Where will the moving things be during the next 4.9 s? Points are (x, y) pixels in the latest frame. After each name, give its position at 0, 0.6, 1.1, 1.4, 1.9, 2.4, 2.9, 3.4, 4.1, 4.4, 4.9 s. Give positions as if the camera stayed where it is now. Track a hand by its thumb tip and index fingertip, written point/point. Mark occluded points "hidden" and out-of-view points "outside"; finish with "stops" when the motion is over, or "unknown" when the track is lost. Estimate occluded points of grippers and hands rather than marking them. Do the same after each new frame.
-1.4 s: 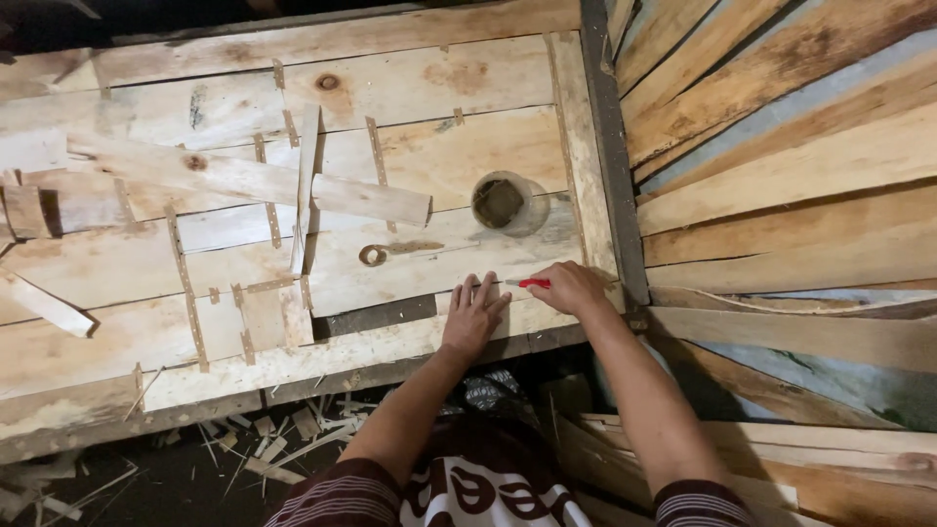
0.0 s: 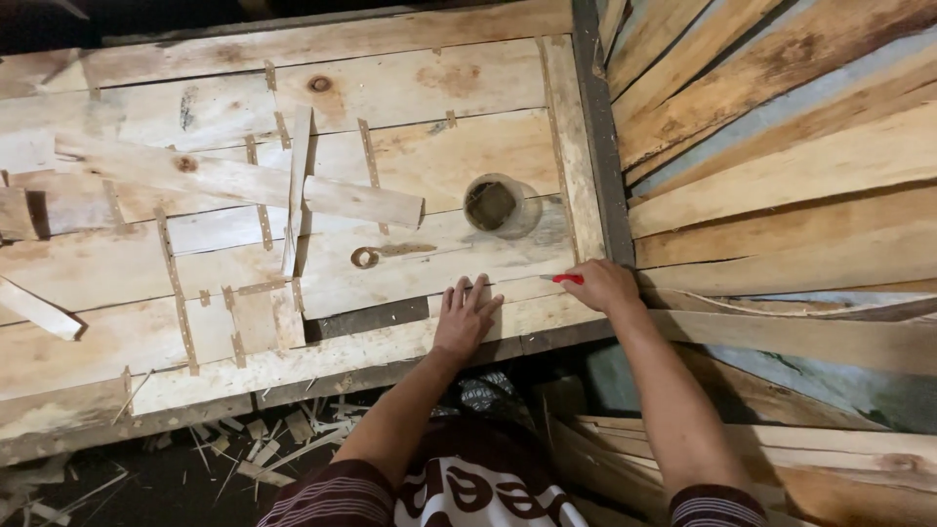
red utility knife: (567, 278) (572, 282) (574, 283) (570, 272) (579, 273) (591, 285) (566, 297) (567, 276) stops
left hand: (490, 323)/(500, 298) (494, 322)/(503, 296) (491, 323)/(503, 300) (491, 323)/(502, 297) (492, 323)/(504, 300) (493, 322)/(506, 289) (496, 322)/(507, 289) (497, 316)/(508, 280) (493, 292)/(492, 279) (501, 284)/(499, 283) (507, 290)/(504, 287)
right hand: (563, 285)/(568, 277) (568, 289)/(572, 277) (570, 290)/(570, 283) (569, 280)/(578, 268) (575, 278)/(583, 267) (582, 285)/(596, 280) (556, 299)/(568, 296) (553, 277)/(570, 274) stops

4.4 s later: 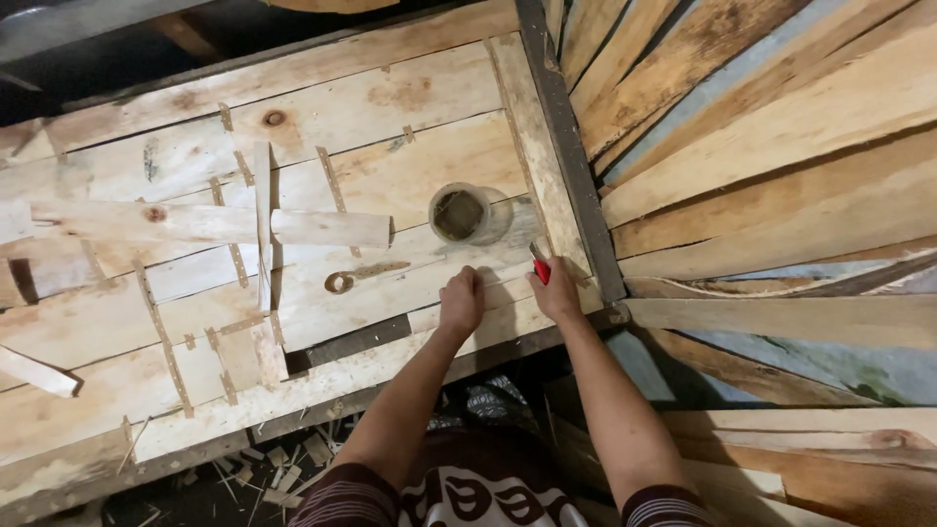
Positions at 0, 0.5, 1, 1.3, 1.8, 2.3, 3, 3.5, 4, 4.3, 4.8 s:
left hand: (479, 281)/(476, 280) (485, 287)/(482, 284) (490, 286)/(485, 287) (487, 284)/(484, 288) (489, 287)/(484, 289) (518, 304)/(512, 305) (460, 295)/(467, 280) (511, 305)/(519, 274) (519, 313)/(521, 275) stops

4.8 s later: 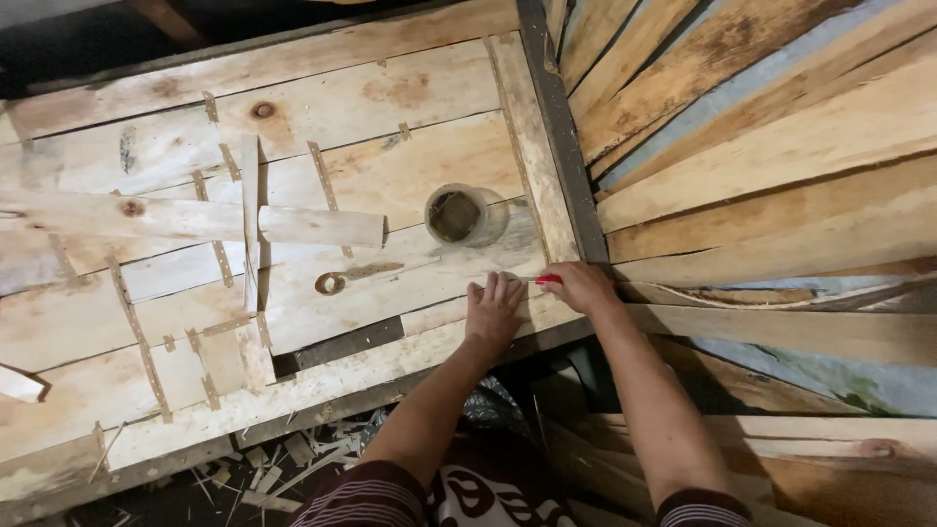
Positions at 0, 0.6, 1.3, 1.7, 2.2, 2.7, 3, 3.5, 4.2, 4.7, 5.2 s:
right hand: (541, 288)/(544, 277) (536, 286)/(540, 278) (533, 284)/(536, 277) (535, 281)/(538, 275) (543, 279)/(545, 272) (545, 278)/(547, 273) (546, 278)/(548, 272) (547, 279)/(550, 271) (542, 279)/(541, 272) (538, 281)/(540, 273) (558, 273)/(557, 269)

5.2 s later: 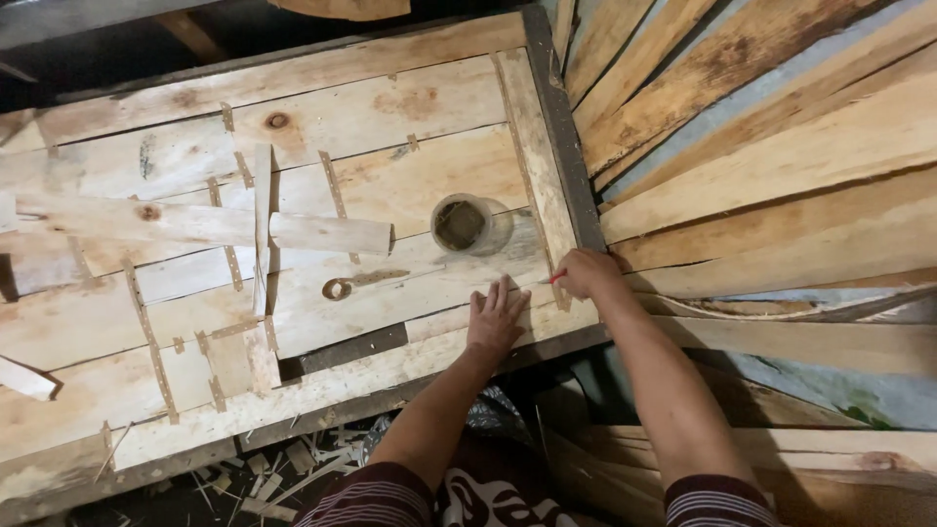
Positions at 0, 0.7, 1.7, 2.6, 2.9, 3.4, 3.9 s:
red utility knife: (556, 277) (552, 277) (543, 274) (542, 272) (539, 280) (504, 301) (497, 296)
left hand: (522, 332)/(526, 291) (522, 335)/(522, 288) (519, 339)/(521, 295) (464, 331)/(459, 304) (455, 342)/(450, 318) (453, 343)/(452, 317) (448, 349)/(438, 318)
right hand: (558, 283)/(556, 280) (550, 279)/(555, 280) (524, 288)/(545, 278) (524, 286)/(544, 276) (526, 286)/(543, 280) (497, 306)/(508, 300) (480, 312)/(502, 301)

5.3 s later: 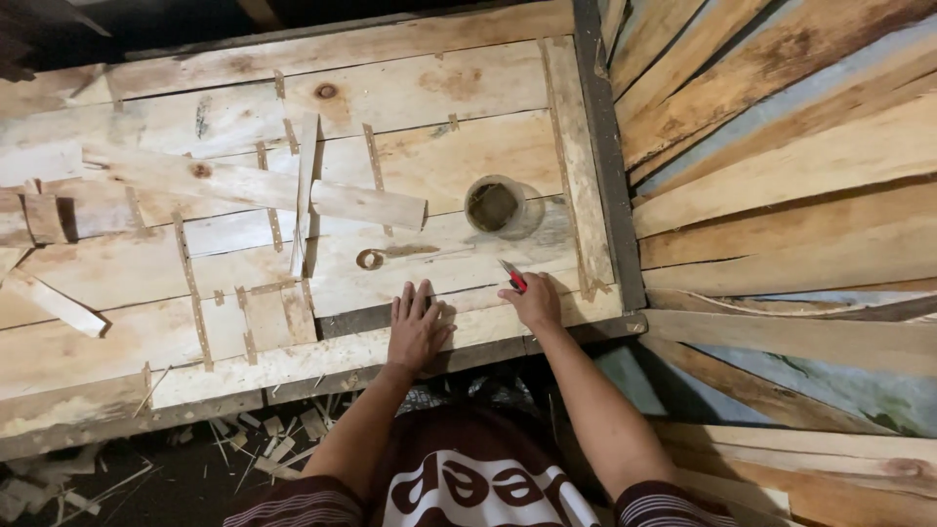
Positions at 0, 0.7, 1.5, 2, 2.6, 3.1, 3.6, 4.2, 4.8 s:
red utility knife: (515, 278) (482, 289) (478, 287) (472, 286) (389, 289) (384, 278) (383, 278) (382, 281) (373, 285)
left hand: (452, 328)/(441, 305) (458, 329)/(445, 308) (434, 331)/(438, 308) (385, 324)/(364, 290) (376, 326)/(362, 292) (345, 321)/(348, 294) (315, 303)/(310, 301) (322, 312)/(313, 299) (309, 314)/(302, 297)
right hand: (499, 293)/(520, 288) (472, 303)/(488, 292) (465, 301)/(491, 293) (459, 298)/(483, 292) (377, 297)/(394, 293) (369, 294)/(389, 284) (365, 297)/(387, 286) (364, 300)/(387, 290) (362, 300)/(379, 288)

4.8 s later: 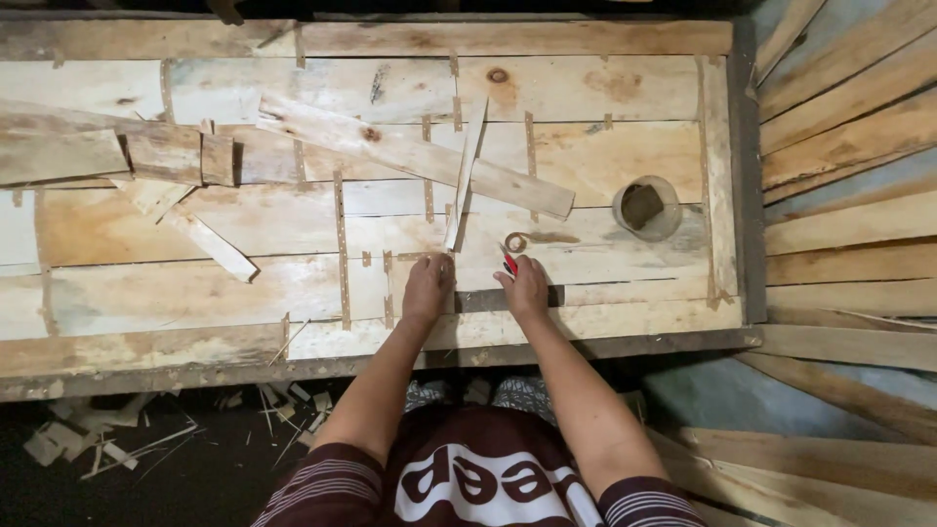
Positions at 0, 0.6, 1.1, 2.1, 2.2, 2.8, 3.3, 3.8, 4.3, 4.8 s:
red utility knife: (509, 263) (512, 266) (521, 248) (413, 246) (387, 248) (329, 262) (341, 260) (395, 248) (534, 269) (565, 287)
short pale veneer strip: (218, 247) (218, 247) (218, 247) (218, 247) (218, 247) (218, 247) (230, 234) (364, 243) (450, 285) (496, 298)
left hand: (451, 280)/(447, 263) (451, 282)/(445, 274) (455, 285)/(446, 281) (343, 270)/(341, 280) (297, 272)/(291, 279) (250, 266)/(243, 264) (262, 245)/(268, 253) (342, 279)/(353, 276) (399, 293)/(393, 278) (444, 305)/(434, 293)
right hand: (495, 275)/(514, 267) (507, 273)/(514, 267) (518, 257)/(521, 242) (403, 250)/(416, 246) (376, 253)/(388, 247) (316, 268)/(327, 263) (327, 265)/(337, 264) (382, 251)/(385, 236) (516, 267)/(520, 260) (554, 290)/(558, 286)

